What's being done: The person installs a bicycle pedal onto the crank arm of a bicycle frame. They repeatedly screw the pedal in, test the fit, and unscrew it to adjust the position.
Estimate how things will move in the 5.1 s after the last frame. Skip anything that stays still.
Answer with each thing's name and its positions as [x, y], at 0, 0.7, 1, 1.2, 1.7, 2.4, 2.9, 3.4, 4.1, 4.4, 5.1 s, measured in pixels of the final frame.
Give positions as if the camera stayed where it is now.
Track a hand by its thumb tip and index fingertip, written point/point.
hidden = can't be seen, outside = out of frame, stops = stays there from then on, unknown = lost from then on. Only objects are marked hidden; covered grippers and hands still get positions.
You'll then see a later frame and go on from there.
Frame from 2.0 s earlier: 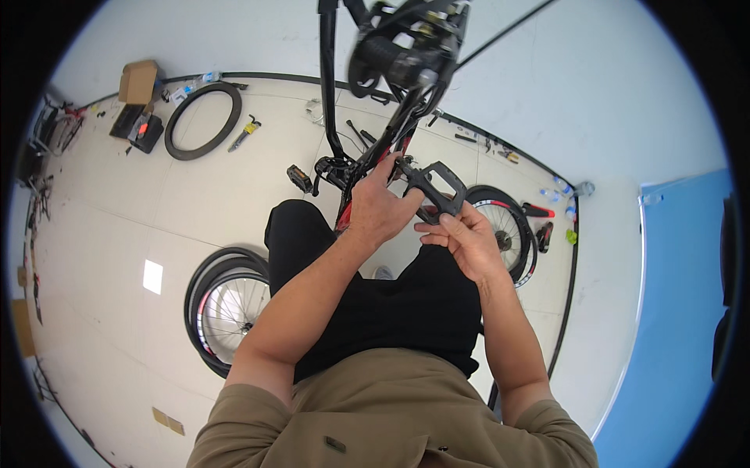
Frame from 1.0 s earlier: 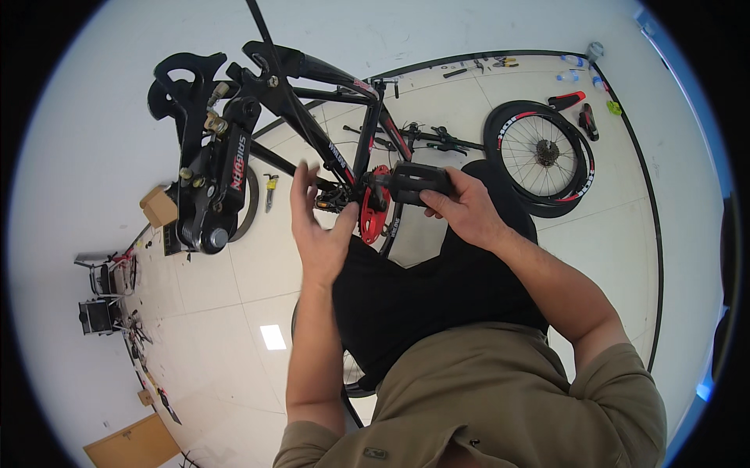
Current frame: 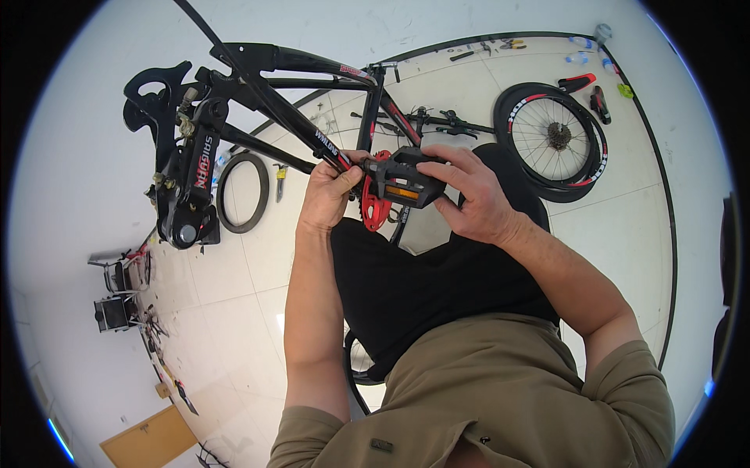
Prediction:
black bicycle pedal: [410, 178] [412, 166] stops
left hand: [360, 167]/[366, 157] [361, 168]/[367, 157] [359, 168]/[365, 157] [360, 167]/[365, 156] [375, 173]/[372, 141] [376, 174]/[370, 140] [376, 168]/[372, 141] [371, 162]/[373, 138] [375, 172]/[371, 136] [375, 165]/[374, 136] [376, 173]/[374, 136]
right hand: [440, 195]/[425, 165] [428, 186]/[424, 158] [427, 179]/[425, 145] [430, 177]/[433, 133] [431, 178]/[431, 133] [431, 176]/[432, 135] [431, 184]/[430, 147] [431, 189]/[428, 158] stops

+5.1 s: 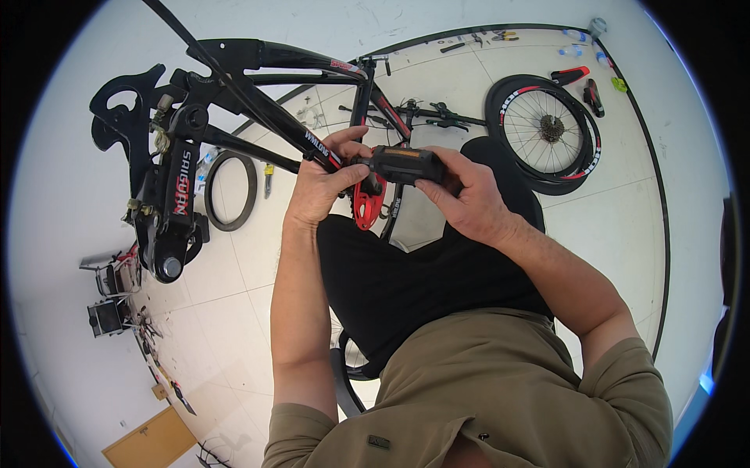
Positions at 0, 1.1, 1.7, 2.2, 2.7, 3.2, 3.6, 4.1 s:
black bicycle pedal: [407, 165] [408, 164] [409, 162] [408, 163] [409, 161] [410, 158] [410, 154] [416, 145]
black and red bicycle frame: [301, 132] [301, 134] [303, 133] [303, 132] [303, 130] [302, 131] [303, 132] [323, 127]
left hand: [367, 171]/[364, 132] [367, 170]/[362, 130] [370, 170]/[364, 131] [370, 169]/[364, 130] [369, 168]/[363, 131] [369, 165]/[362, 129] [369, 160]/[365, 132] [376, 155]/[369, 137]
right hand: [424, 185]/[425, 155] [425, 183]/[426, 154] [425, 182]/[428, 152] [425, 183]/[427, 153] [423, 181]/[427, 151] [422, 177]/[426, 152] [423, 172]/[426, 145] [436, 157]/[443, 121]

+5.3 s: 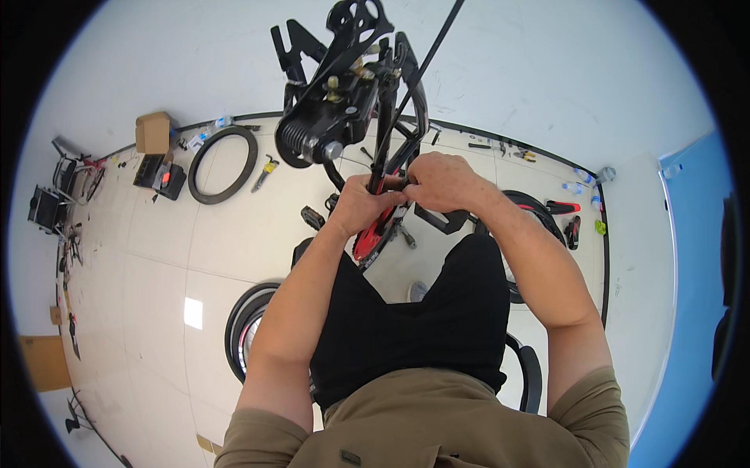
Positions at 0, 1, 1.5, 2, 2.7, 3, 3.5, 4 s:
black bicycle pedal: [441, 214] [433, 212] [431, 217] [429, 216] [430, 199] [435, 196] [425, 191] [424, 190]
black and red bicycle frame: [382, 150] [377, 153] [382, 152] [379, 150] [364, 143] [357, 142] [347, 138] [346, 141]
left hand: [405, 197]/[402, 188] [398, 195]/[398, 186] [403, 194]/[402, 185] [399, 192]/[400, 184] [391, 188]/[391, 180] [391, 184]/[390, 177] [389, 185]/[388, 178] [385, 182]/[387, 169]
right hand: [414, 190]/[425, 190] [407, 188]/[421, 186] [409, 189]/[422, 189] [406, 188]/[421, 188] [404, 179]/[416, 183] [398, 190]/[407, 182] [399, 175]/[397, 185] [411, 162]/[410, 174]

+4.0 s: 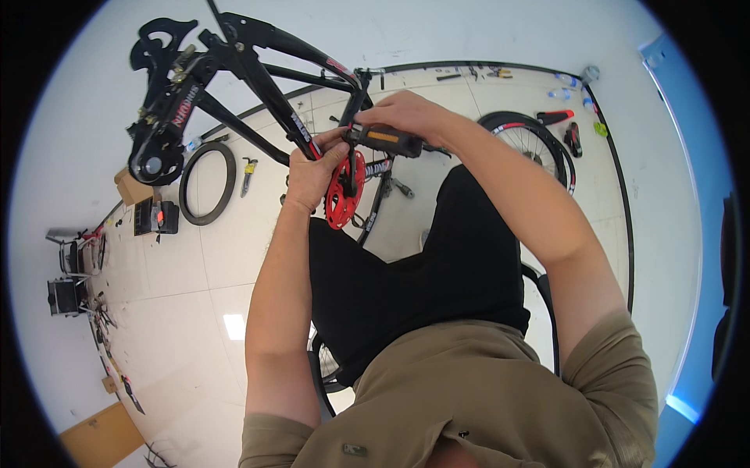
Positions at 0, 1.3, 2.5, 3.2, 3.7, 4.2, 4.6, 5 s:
black bicycle pedal: [388, 140] [402, 147] [400, 144] [412, 142] [397, 143] [408, 144] [395, 148] [404, 141]
black and red bicycle frame: [293, 122] [322, 115] stops
left hand: [345, 147]/[345, 132] [360, 149]/[360, 129] stops
right hand: [363, 117]/[369, 129] [460, 159]/[451, 128] [455, 172]/[420, 141] [459, 166]/[433, 131] [459, 163]/[431, 121] [462, 165]/[447, 128] [456, 163]/[423, 118] [450, 170]/[430, 131]

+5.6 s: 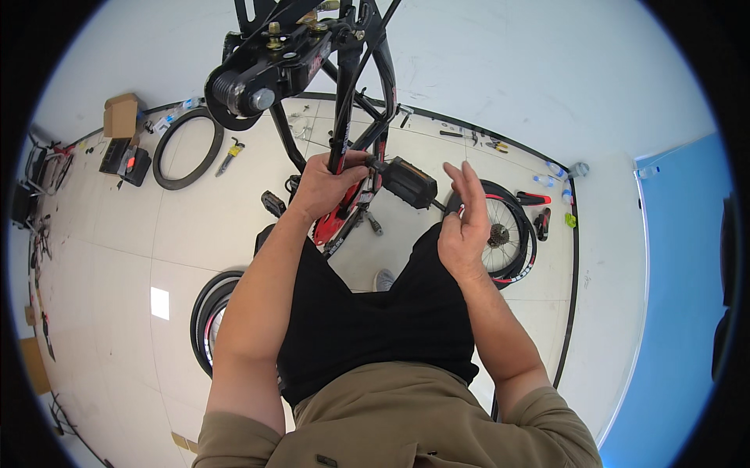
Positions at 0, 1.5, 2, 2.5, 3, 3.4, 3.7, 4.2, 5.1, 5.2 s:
right hand: [457, 218]/[466, 165] [446, 223]/[447, 172] [451, 223]/[460, 175] [439, 229]/[446, 191] [442, 192]/[426, 189] [421, 211]/[439, 177] [430, 187]/[418, 185] [417, 202]/[432, 179] [451, 219]/[450, 183] [450, 221]/[452, 181]

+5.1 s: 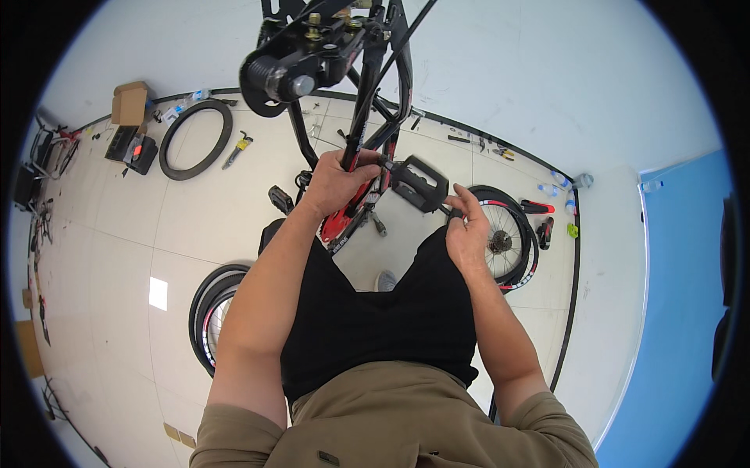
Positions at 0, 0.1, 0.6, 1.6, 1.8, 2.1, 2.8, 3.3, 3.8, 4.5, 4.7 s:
right hand: [457, 223]/[457, 186] [456, 224]/[459, 185] [464, 222]/[459, 171] [444, 235]/[447, 197] [456, 226]/[469, 175] [460, 228]/[461, 178] [468, 221]/[459, 173] [447, 233]/[446, 195] [449, 224]/[446, 180] [465, 211]/[461, 166] [466, 218]/[468, 176]

